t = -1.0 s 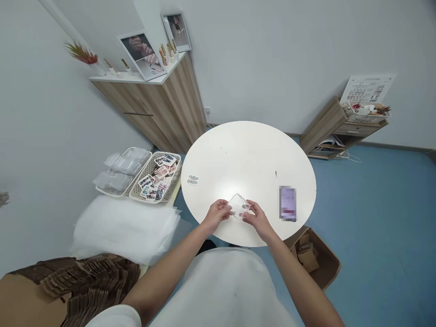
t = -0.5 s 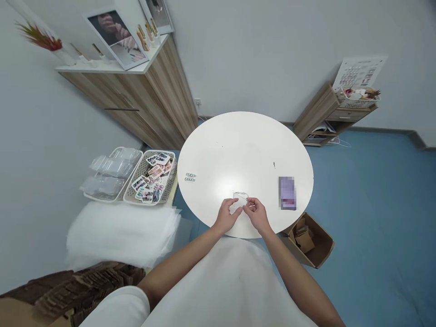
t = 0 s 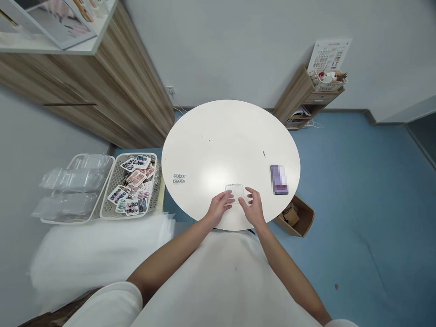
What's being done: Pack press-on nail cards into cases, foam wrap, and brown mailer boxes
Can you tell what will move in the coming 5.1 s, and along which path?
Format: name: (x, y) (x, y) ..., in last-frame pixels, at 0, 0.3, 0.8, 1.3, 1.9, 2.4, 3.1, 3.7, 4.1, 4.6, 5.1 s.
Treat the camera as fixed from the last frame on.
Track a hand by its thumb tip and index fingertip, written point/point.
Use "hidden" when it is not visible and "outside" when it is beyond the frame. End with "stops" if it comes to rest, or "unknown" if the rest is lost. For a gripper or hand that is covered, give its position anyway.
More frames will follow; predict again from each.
clear plastic hinged case: (234, 193) (240, 194) (240, 197) (241, 198) (242, 197) (241, 200) (234, 195) (235, 192) (235, 187) (234, 182) (235, 181)
left hand: (229, 194)/(232, 192) (238, 203)/(231, 186) (240, 211)/(236, 187) (242, 211)/(236, 186) (243, 212)/(236, 187) (237, 211)/(234, 197) (231, 208)/(227, 198) (231, 206)/(227, 197) (233, 202)/(229, 193) (233, 197)/(228, 187) (217, 201)/(215, 192)
right hand: (241, 199)/(245, 191) (248, 198)/(251, 195) (248, 213)/(248, 191) (248, 211)/(246, 194) (249, 210)/(248, 196) (249, 193)/(246, 187) (243, 206)/(243, 198) (242, 203)/(242, 200) (241, 196)/(241, 191) (242, 195)/(240, 187) (237, 197)/(238, 187)

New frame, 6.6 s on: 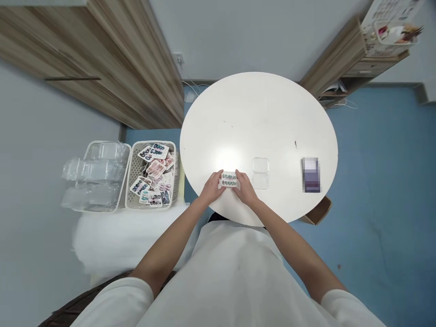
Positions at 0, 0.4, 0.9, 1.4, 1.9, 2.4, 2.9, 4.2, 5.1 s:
clear plastic hinged case: (260, 174) (260, 174) (260, 174) (261, 173) (261, 185) (274, 199) (278, 198) (277, 200) (279, 191)
card of green press-on nails: (229, 179) (260, 186) (261, 181) (261, 181) (261, 192) (275, 208) (279, 210) (279, 202) (281, 192)
left hand: (225, 187)/(224, 171) (254, 194)/(255, 179) (255, 189)/(256, 174) (256, 191)/(254, 173) (256, 192)/(252, 183) (266, 207)/(262, 197) (271, 210)/(266, 199) (270, 202)/(265, 193) (280, 200)/(273, 193)
right hand: (234, 188)/(235, 169) (265, 194)/(265, 177) (265, 189)/(263, 174) (265, 190)/(265, 173) (270, 198)/(268, 183) (284, 213)/(283, 196) (291, 195)/(282, 186) (294, 207)/(288, 196) (292, 198)/(289, 188)

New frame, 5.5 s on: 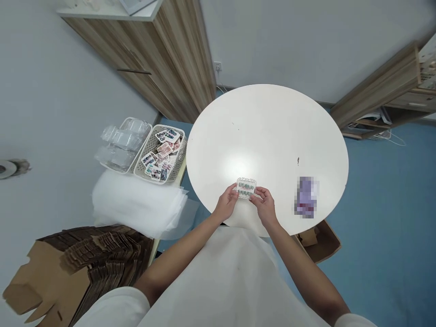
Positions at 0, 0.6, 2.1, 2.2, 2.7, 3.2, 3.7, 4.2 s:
clear plastic hinged case: (246, 188) (200, 168) (197, 157) stops
card of green press-on nails: (246, 189) (200, 168) (196, 157) stops
left hand: (238, 194)/(237, 185) (195, 173)/(195, 167) (192, 169)/(190, 162) (192, 173)/(189, 167) (189, 210)/(188, 204) (164, 239)/(165, 229) (151, 223)/(151, 215) (144, 200)/(148, 201)
right hand: (252, 196)/(256, 190) (202, 177)/(208, 168) (197, 173)/(207, 162) (201, 179)/(208, 168) (209, 204)/(209, 196) (184, 217)/(185, 211) (154, 218)/(156, 207) (154, 203)/(153, 190)

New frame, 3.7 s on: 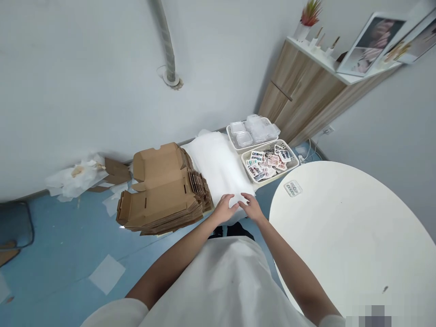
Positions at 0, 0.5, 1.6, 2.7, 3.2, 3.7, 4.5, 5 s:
white foam wrap sheet: (219, 167) (217, 169) (219, 171) (219, 171) (240, 182) (283, 230) (304, 239) (297, 242)
left hand: (237, 204)/(235, 196) (233, 179)/(228, 180) (225, 180)/(224, 180) (228, 179)/(231, 180) (239, 204)/(235, 192) (276, 231)/(269, 211) (301, 240)/(304, 233) (299, 244)/(306, 237)
right hand: (240, 202)/(241, 194) (234, 186)/(236, 175) (236, 176)/(233, 171) (231, 175)/(234, 170) (255, 195)/(250, 193) (324, 263)/(322, 251) (328, 294)/(338, 284) (310, 285)/(318, 275)

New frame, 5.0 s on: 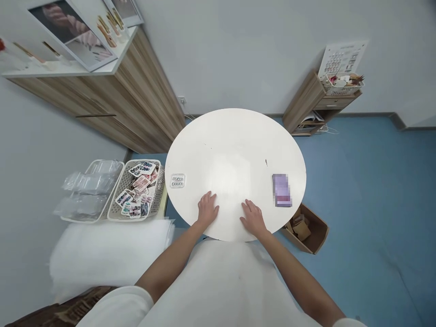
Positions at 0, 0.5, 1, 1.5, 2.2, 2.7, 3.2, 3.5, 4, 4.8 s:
clear plastic hinged case: (178, 181) (178, 181) (178, 181) (179, 182) (228, 199) (234, 202) (234, 205) (233, 205) (233, 206) (234, 209)
card of green press-on nails: (178, 182) (178, 182) (178, 182) (178, 182) (228, 201) (233, 202) (234, 206) stops
left hand: (216, 206)/(216, 196) (219, 213)/(221, 202) (189, 196)/(181, 185) (174, 190)/(173, 183) (219, 207)/(223, 199) (227, 212)/(228, 203) (226, 215)/(229, 206) (225, 217)/(229, 206) (225, 218)/(228, 205) (215, 222)/(221, 220)
right hand: (244, 217)/(242, 204) (247, 215)/(245, 203) (206, 201)/(208, 187) (180, 192)/(185, 182) (235, 212)/(234, 202) (243, 215)/(239, 204) (243, 217)/(239, 206) (242, 219)/(239, 206) (242, 219)/(240, 206) (245, 223)/(243, 225)

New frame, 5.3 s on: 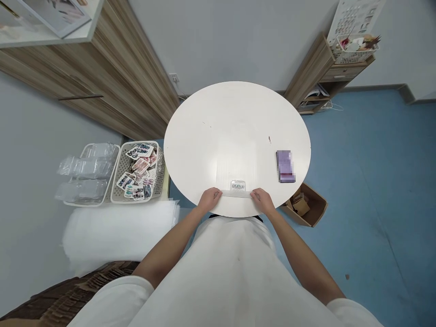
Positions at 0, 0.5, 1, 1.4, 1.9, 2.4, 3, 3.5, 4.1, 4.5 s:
white foam wrap sheet: (236, 166) (236, 165) (236, 166) (237, 167) (237, 174) (236, 169) (235, 171) (234, 171) (234, 177) (234, 172)
left hand: (221, 193)/(222, 196) (220, 191)/(219, 194) (224, 193)/(231, 193) (232, 200)/(233, 193) (233, 202)/(234, 196) (233, 186)/(234, 183) (224, 183)/(222, 186) (225, 189)/(228, 177) (230, 199)/(232, 189) (228, 184)/(228, 180)
right hand: (253, 194)/(251, 196) (250, 191)/(251, 195) (248, 193)/(242, 193) (241, 198)/(242, 194) (241, 202)/(241, 197) (244, 183)/(244, 183) (246, 178)/(243, 179) (247, 185)/(244, 181) (242, 199)/(239, 190) (240, 181)/(239, 179)

